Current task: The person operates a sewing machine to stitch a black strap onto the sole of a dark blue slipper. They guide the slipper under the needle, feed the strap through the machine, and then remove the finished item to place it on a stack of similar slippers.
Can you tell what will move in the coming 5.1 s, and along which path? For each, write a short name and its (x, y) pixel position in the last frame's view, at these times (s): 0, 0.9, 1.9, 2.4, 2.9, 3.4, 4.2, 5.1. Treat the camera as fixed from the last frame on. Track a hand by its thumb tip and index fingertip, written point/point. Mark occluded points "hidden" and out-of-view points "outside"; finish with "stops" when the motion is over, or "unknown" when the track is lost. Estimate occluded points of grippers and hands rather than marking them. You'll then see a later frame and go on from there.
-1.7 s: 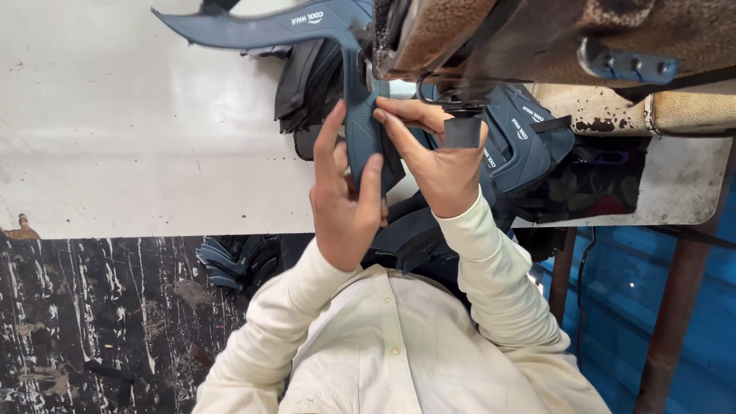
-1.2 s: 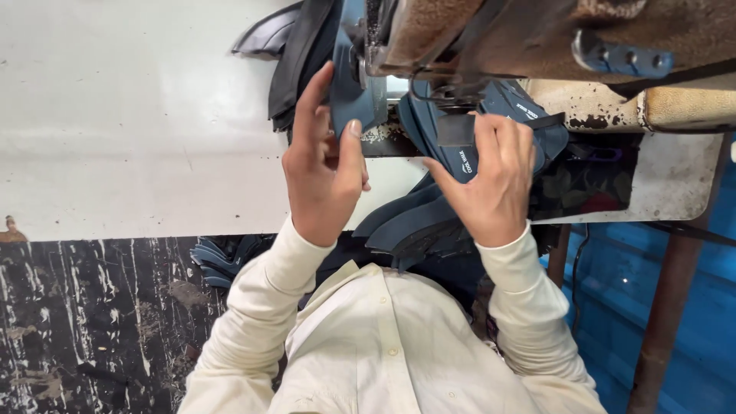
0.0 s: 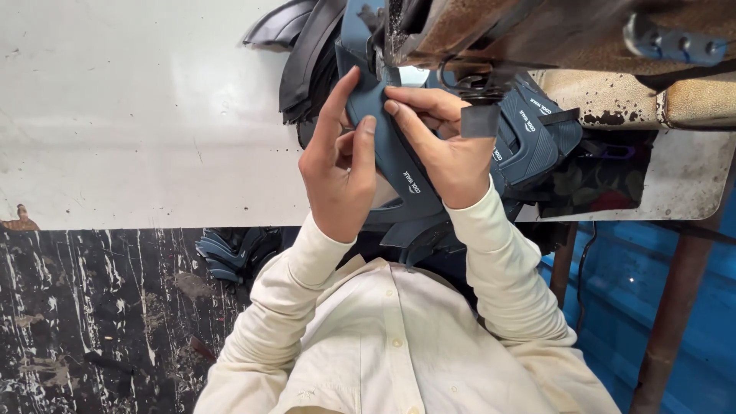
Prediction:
dark blue slipper upper: (403, 173) (369, 128) (365, 54) (363, 43) (342, 44) (371, 82) (386, 67) (368, 45)
dark blue slipper upper: hidden hidden hidden (469, 168) (469, 168) hidden hidden (415, 183)
white sewing machine lever: hidden hidden hidden (715, 155) hidden hidden outside outside
left hand: (367, 122)/(349, 73) (358, 138)/(344, 83) (367, 71)/(370, 48) (365, 50)/(369, 30) (355, 72)/(354, 50) (376, 93)/(368, 60) (373, 148)/(343, 90) (396, 164)/(372, 111)
right hand: (396, 111)/(392, 91) (394, 106)/(390, 88) (460, 103)/(457, 91) (721, 190)/(722, 174) unknown

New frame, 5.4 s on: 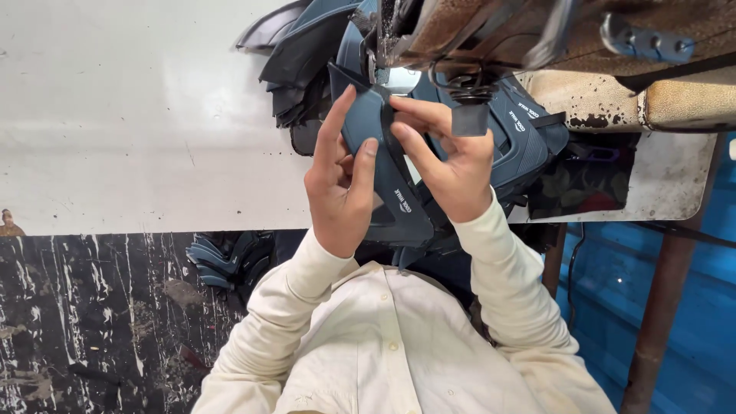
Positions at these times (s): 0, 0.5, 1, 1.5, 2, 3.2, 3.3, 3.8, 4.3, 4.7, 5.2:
dark blue slipper upper: (389, 184) (383, 164) (357, 132) (355, 77) (345, 61) (347, 37) (339, 40) (356, 85) (363, 40) (355, 54) (347, 55)
fanned stack of dark slipper uppers: (293, 67) (293, 67) (293, 67) (293, 67) (293, 67) (293, 67) (293, 67) (293, 67) (293, 67) (293, 67) (295, 20)
pile of blue slipper uppers with straps: (515, 144) (515, 144) (515, 144) (515, 144) (515, 144) (515, 144) (515, 144) (515, 144) (515, 144) (515, 144) (492, 158)
left hand: (371, 146)/(346, 93) (370, 132)/(339, 75) (351, 138)/(336, 80) (354, 63)/(345, 2) (359, 75)/(362, 50) (362, 65)/(364, 52) (363, 64)/(362, 53) (366, 104)/(357, 66) (368, 156)/(335, 100) (352, 107)/(338, 49) (301, 37)/(318, 26)
right hand: (402, 131)/(401, 97) (388, 111)/(384, 92) (387, 111)/(382, 93) (390, 103)/(388, 84) (491, 112)/(498, 97) (673, 184)/(710, 155) (584, 172)/(603, 148) (385, 112)/(382, 94) (390, 112)/(385, 94) (390, 113)/(386, 95) (483, 114)/(522, 73)

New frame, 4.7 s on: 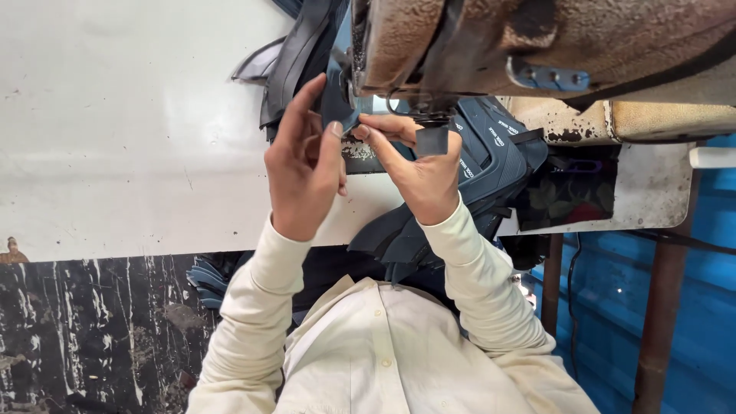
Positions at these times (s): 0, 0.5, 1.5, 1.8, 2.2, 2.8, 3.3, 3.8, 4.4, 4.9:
dark blue slipper upper: hidden hidden hidden hidden (421, 209) (392, 212) (373, 178) (364, 150) (358, 107) (342, 92)
fanned stack of dark slipper uppers: (287, 69) (283, 50) (246, 76) stops
pile of blue slipper uppers with straps: (489, 161) (468, 172) (454, 207) (463, 201) (506, 173) stops
left hand: (335, 129)/(320, 78) (289, 67)/(306, 56) (471, 260)/(420, 199) (465, 262)/(426, 200) (420, 259)/(402, 220) (377, 173)/(352, 132) (372, 185)/(338, 133) (360, 154)/(346, 102) (361, 103)/(347, 61) (357, 104)/(362, 88)
right hand: (371, 133)/(367, 118) (460, 131)/(493, 92) (414, 187)/(437, 114) (426, 163)/(456, 106) (428, 231)/(453, 204) (391, 155)/(387, 139) (388, 147)/(383, 131) (392, 141)/(389, 128) (401, 141)/(400, 124) unknown

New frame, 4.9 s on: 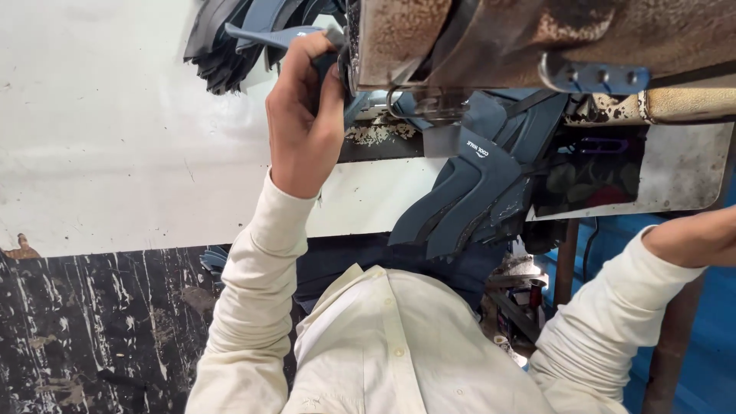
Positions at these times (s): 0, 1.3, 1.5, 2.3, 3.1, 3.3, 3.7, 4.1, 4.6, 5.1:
dark blue slipper upper: (322, 58) (350, 104) (347, 104) (335, 75) (339, 61) hidden hidden hidden hidden hidden
dark blue slipper upper: (483, 167) hidden hidden (486, 145) (385, 193) (377, 178) (353, 156) (347, 118) (341, 67) (323, 56)
left hand: (340, 72)/(344, 53) (355, 113)/(341, 74) (355, 122)/(331, 76) (339, 104)/(323, 43) (355, 143)/(337, 96) (348, 118)/(337, 81) (350, 171)/(319, 111) (339, 111)/(325, 54) (344, 74)/(325, 22) (338, 72)/(339, 53)

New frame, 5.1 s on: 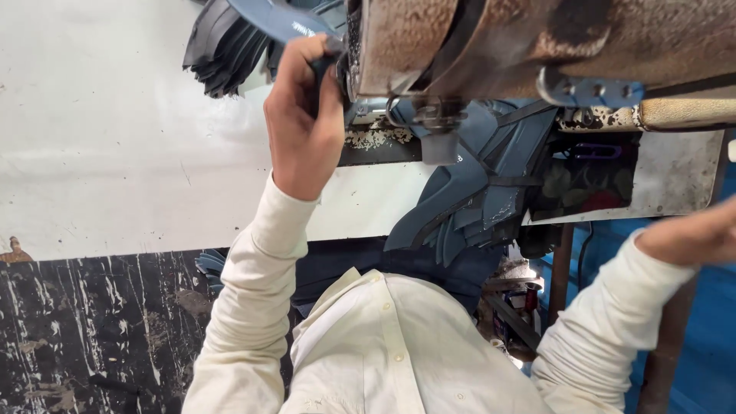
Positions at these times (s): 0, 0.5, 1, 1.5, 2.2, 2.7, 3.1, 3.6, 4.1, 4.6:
dark blue slipper upper: (322, 58) (333, 67) (339, 95) (344, 105) (348, 82) (330, 61) (330, 61) hidden hidden hidden
dark blue slipper upper: (458, 178) (458, 178) hidden hidden (478, 147) (375, 167) (383, 181) (358, 157) (345, 101) (344, 78)
white sewing machine lever: outside outside outside outside outside outside outside outside outside (732, 153)
left hand: (337, 73)/(339, 53) (345, 88)/(345, 56) (354, 103)/(350, 87) (354, 139)/(328, 91) (342, 110)/(324, 45) (365, 167)/(321, 117) (353, 127)/(335, 77) (348, 172)/(323, 111) (346, 98)/(333, 37) (351, 92)/(348, 56)
right hand: (732, 191)/(715, 181) (723, 179)/(732, 166) (450, 155)/(448, 130) (376, 123)/(371, 103) (466, 166)/(474, 130) (391, 193)/(410, 148) (383, 126)/(378, 106) (383, 127)/(377, 107) (385, 123)/(381, 104) (420, 116)/(423, 100)

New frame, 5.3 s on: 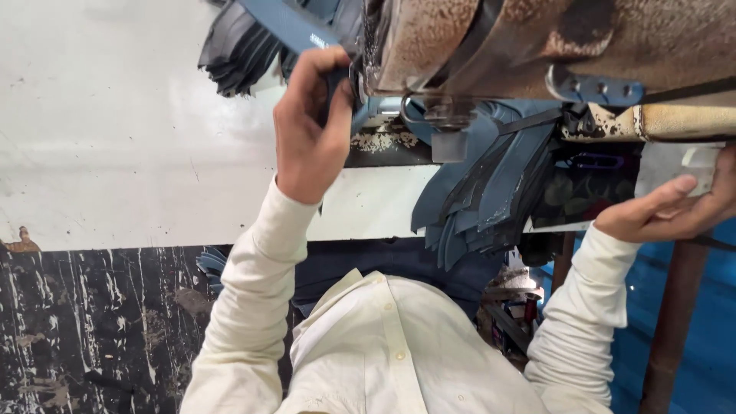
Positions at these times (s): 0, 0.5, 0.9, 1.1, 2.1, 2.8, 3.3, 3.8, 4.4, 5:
dark blue slipper upper: (333, 69) (339, 70) (332, 77) (352, 107) (355, 82) (338, 69) (338, 69) hidden hidden hidden
dark blue slipper upper: hidden (462, 153) (462, 153) (460, 151) (453, 142) (379, 194) (388, 192) (367, 165) (353, 116) (340, 84)
white sewing machine lever: (701, 163) (729, 154) (729, 154) (729, 154) (729, 154) (729, 154) (729, 154) (729, 154) (729, 154) hidden
left hand: (345, 82)/(346, 62) (350, 96)/(349, 71) (356, 97)/(352, 88) (359, 117)/(352, 86) (344, 131)/(319, 73) (365, 167)/(338, 120) (363, 138)/(340, 96) (367, 186)/(330, 126) (351, 111)/(341, 52) (350, 86)/(342, 46)
right hand: (699, 176)/(734, 153) (704, 191)/(699, 193) (491, 181)/(500, 148) (395, 130)/(394, 106) (444, 120)/(455, 102) (393, 169)/(403, 132) (386, 133)/(382, 114) (385, 128)/(380, 110) (387, 124)/(382, 109) (418, 126)/(421, 111)

